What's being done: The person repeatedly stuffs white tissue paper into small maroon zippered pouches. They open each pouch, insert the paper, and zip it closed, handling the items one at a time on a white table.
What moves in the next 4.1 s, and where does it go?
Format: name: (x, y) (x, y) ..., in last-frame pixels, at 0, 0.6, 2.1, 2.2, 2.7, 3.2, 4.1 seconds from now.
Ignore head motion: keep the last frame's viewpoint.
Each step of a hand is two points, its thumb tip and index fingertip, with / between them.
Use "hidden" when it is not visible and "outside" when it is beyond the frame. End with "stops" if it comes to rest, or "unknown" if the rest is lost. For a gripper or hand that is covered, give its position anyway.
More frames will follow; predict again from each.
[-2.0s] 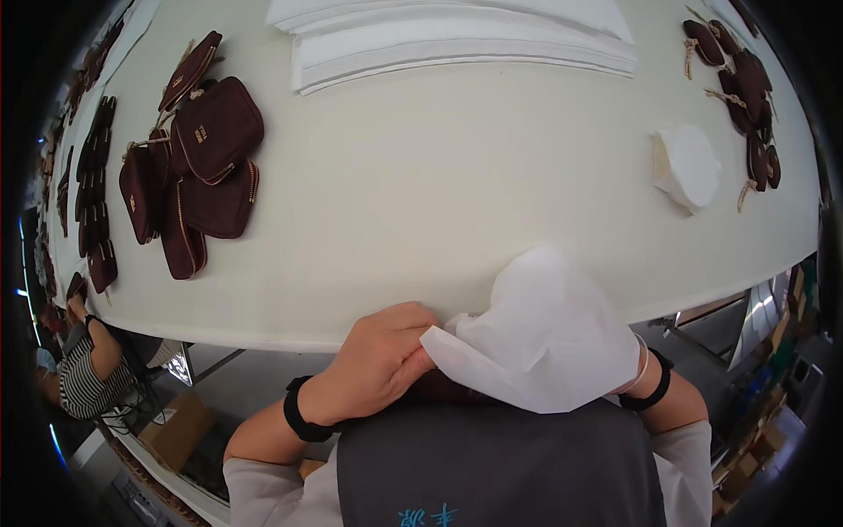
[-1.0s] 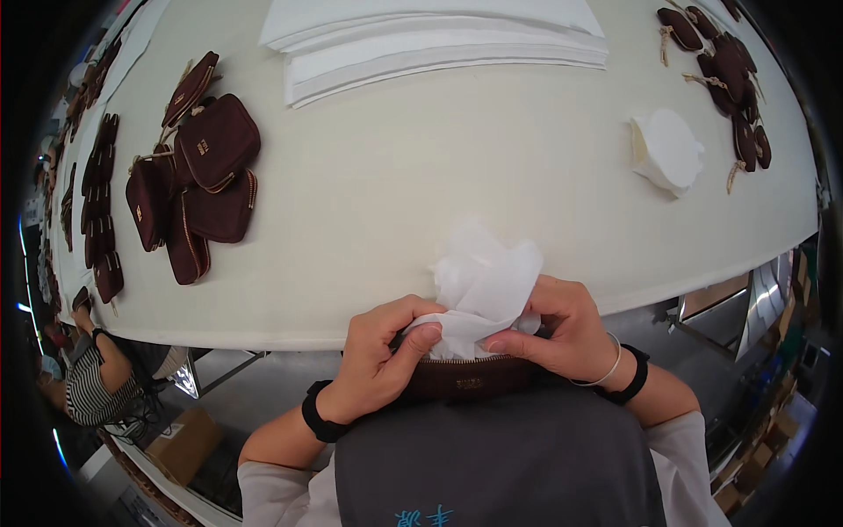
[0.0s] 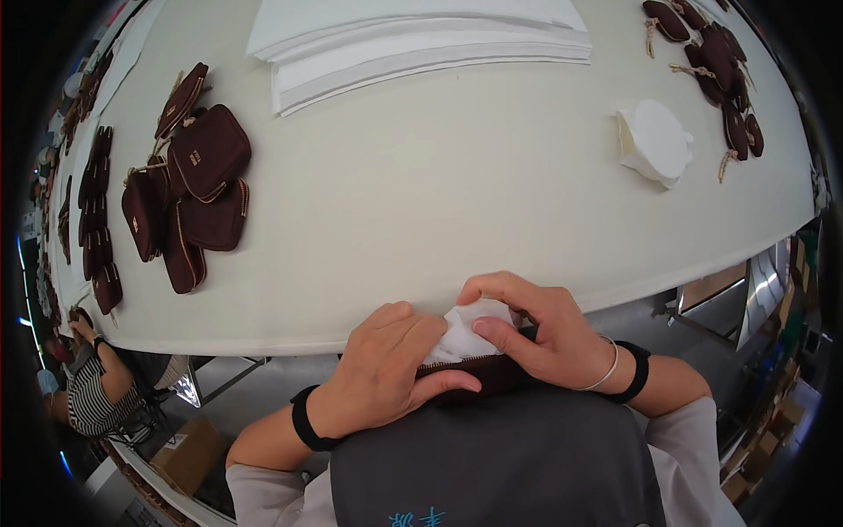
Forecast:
maroon zippered pouch: (481, 372) (459, 377) (509, 376) (511, 369) (465, 290) (458, 309) (467, 323)
white tissue paper sheet: (469, 332) (447, 345) (514, 358) (515, 351) (485, 248) (490, 282) hidden
left hand: (469, 382)/(454, 324) (407, 338)/(422, 327) (484, 400)/(494, 362) (484, 396)/(495, 354) (453, 245)/(462, 237) (475, 277)/(478, 267) (480, 283)/(475, 285)
right hand: (480, 323)/(469, 314) (504, 336)/(489, 329) (529, 342)/(493, 342) (531, 341)/(505, 337) (508, 252)/(487, 234) (504, 289)/(493, 265) (498, 319)/(502, 284)

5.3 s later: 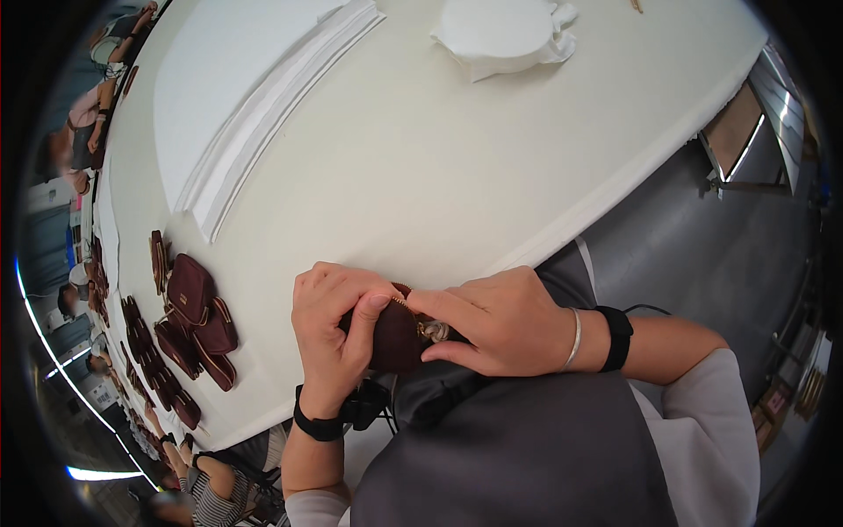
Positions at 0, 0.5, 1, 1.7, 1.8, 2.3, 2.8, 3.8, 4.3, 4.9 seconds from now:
maroon zippered pouch: (391, 332) (396, 334) (411, 363) (401, 362) (398, 362) (395, 362) (391, 368) (401, 363) (398, 366) (388, 396)
white tissue paper sheet: hidden hidden hidden (405, 344) (404, 345) (389, 336) (392, 340) hidden hidden hidden
left hand: (390, 289)/(389, 296) (400, 289)/(394, 295) (403, 334)/(405, 323) (400, 368)/(389, 345) (399, 375)/(388, 348) (391, 372)/(378, 339) (387, 361)/(375, 344) (403, 354)/(392, 313) (398, 350)/(381, 322) (407, 393)/(377, 365)
right hand: (436, 339)/(429, 318) (434, 277)/(432, 274) (467, 334)/(456, 328) (454, 348)/(445, 336) (439, 361)/(422, 339) (434, 364)/(431, 340) (421, 362)/(414, 348) (467, 346)/(450, 332) (454, 350)/(445, 338) (408, 354)/(407, 344)

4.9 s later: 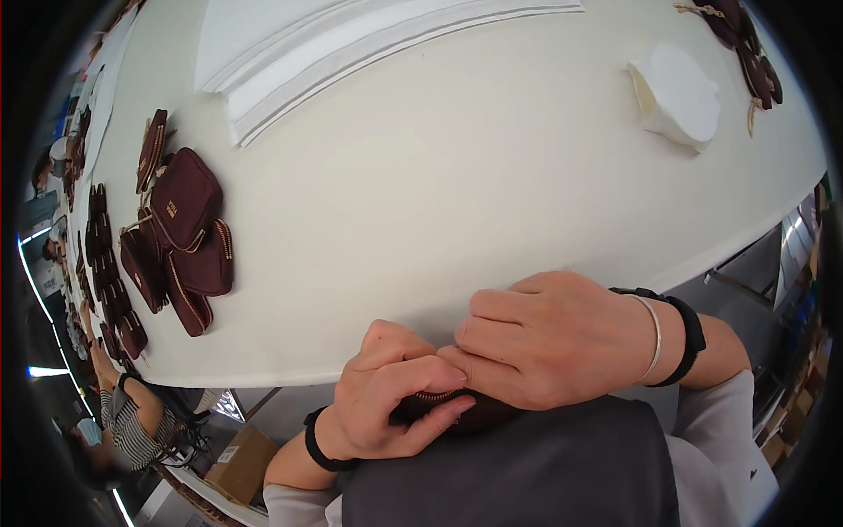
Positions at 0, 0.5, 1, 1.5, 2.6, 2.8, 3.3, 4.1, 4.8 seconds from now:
maroon zippered pouch: (457, 408) (441, 402) (445, 419) (439, 436) (437, 445) (438, 434) (453, 432) (460, 414) (465, 414)
white tissue paper sheet: hidden (423, 370) (433, 397) (440, 432) (434, 434) (447, 429) (460, 421) (478, 408) (491, 413)
left hand: (468, 403)/(465, 376) (434, 410)/(410, 372) (432, 420)/(416, 394) (438, 459)/(430, 441) (463, 464)/(451, 430) (463, 459)/(437, 429) (483, 448)/(465, 429) (482, 435)/(458, 411) (488, 435)/(480, 414)
right hand: (489, 365)/(497, 356) (504, 382)/(484, 379) (512, 396)/(485, 398) (519, 427)/(493, 435) (500, 427)/(481, 433) (507, 418)/(484, 426) (515, 416)/(493, 422) (517, 401)/(501, 398) (521, 403)/(507, 401)

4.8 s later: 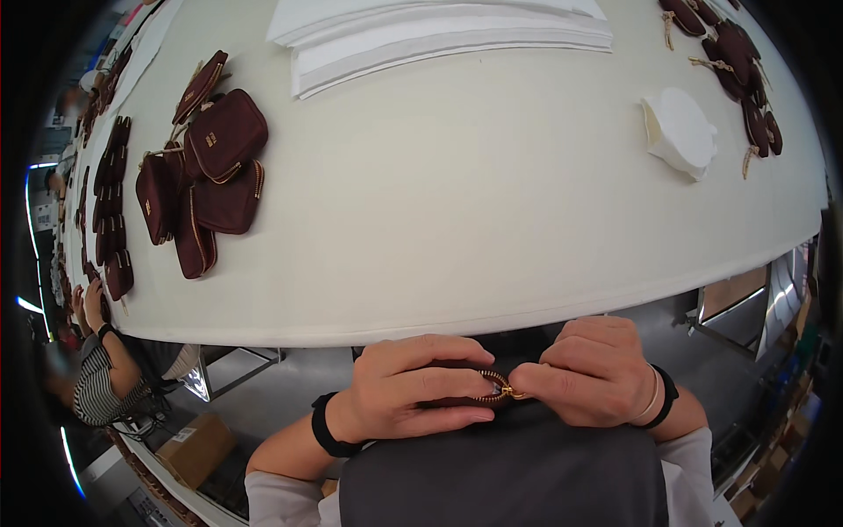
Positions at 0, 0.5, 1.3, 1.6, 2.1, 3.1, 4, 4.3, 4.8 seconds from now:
maroon zippered pouch: (466, 387) (479, 397) (395, 278) (411, 247) (443, 238) (387, 190) (438, 197) (443, 205) (429, 263)
left hand: (485, 416)/(482, 388) (509, 431)/(526, 371) (380, 278)/(396, 201) (347, 235)/(393, 167) (447, 237)/(441, 167) (425, 187)/(387, 120) (437, 262)/(394, 171) (440, 266)/(403, 185) (452, 297)/(417, 212)
right hand: (523, 381)/(513, 371) (544, 394)/(523, 386) (499, 275)/(492, 185) (449, 316)/(453, 225) (471, 274)/(473, 221) (581, 220)/(589, 174) (651, 156)/(665, 92) (633, 155)/(652, 97) (479, 282)/(481, 221)

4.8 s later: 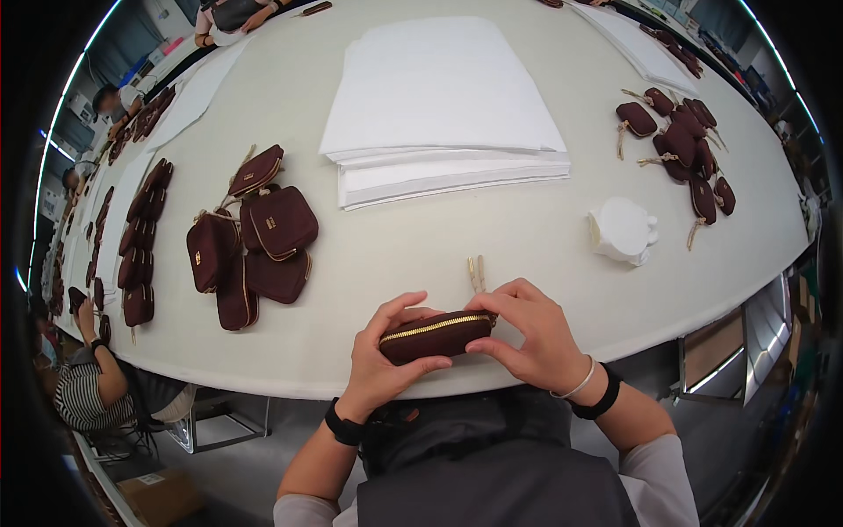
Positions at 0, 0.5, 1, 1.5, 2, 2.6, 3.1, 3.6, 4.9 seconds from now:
maroon zippered pouch: (436, 337) (430, 329) (410, 316) (419, 324) (454, 333) (452, 345) (448, 352) (447, 351) (457, 354)
white tissue paper sheet: hidden hidden hidden hidden hidden (449, 348) (444, 359) (442, 358) (467, 354)
left hand: (450, 363)/(428, 304) (394, 352)/(400, 295) (416, 320)/(416, 287) (450, 352)/(435, 307) (473, 373)/(468, 309) (431, 367)/(349, 292) (395, 357)/(376, 367) (394, 392)/(376, 368) (447, 383)/(458, 380)
right hand: (470, 350)/(472, 309) (461, 355)/(472, 314) (456, 348)/(470, 328) (483, 346)/(488, 342) (487, 280)/(476, 235) (485, 369)/(481, 349) (488, 379)/(484, 363) (480, 381)/(478, 364) (505, 362)/(507, 351)

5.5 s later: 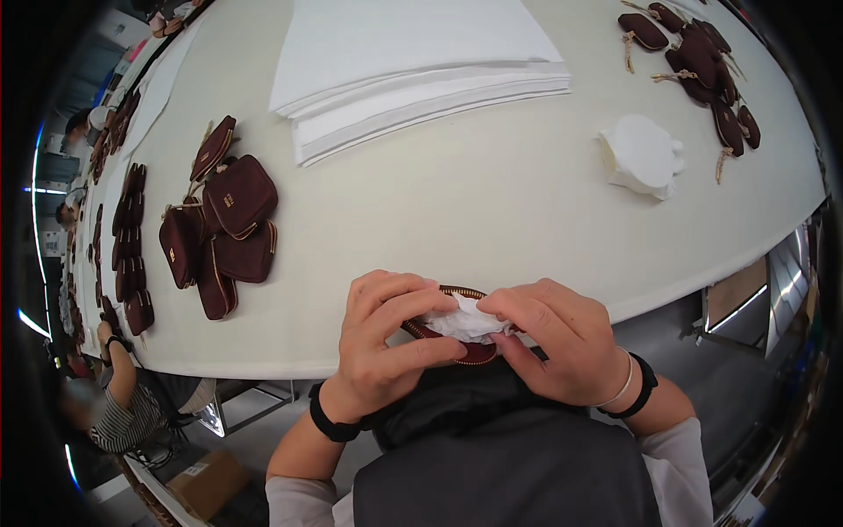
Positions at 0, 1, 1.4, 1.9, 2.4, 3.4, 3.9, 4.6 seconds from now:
maroon zippered pouch: (457, 328) (451, 325) (461, 397) (465, 396) (458, 396) (457, 396) (458, 392) (419, 310)
white tissue paper sheet: (465, 320) (487, 303) (487, 353) (485, 362) (479, 381) hidden hidden hidden
left hand: (442, 346)/(459, 343) (449, 325)/(453, 311) (468, 380)/(467, 369) (478, 399)/(481, 377) (474, 402)/(473, 380) (474, 391)/(476, 380) (475, 384)/(470, 367) (441, 274)/(431, 271)
right hand: (499, 331)/(490, 305) (516, 330)/(513, 295) (499, 346)/(495, 324) (495, 369)/(494, 360) (485, 384)/(480, 370) (488, 390)/(484, 386) (484, 395)/(483, 393) (457, 311)/(459, 304)

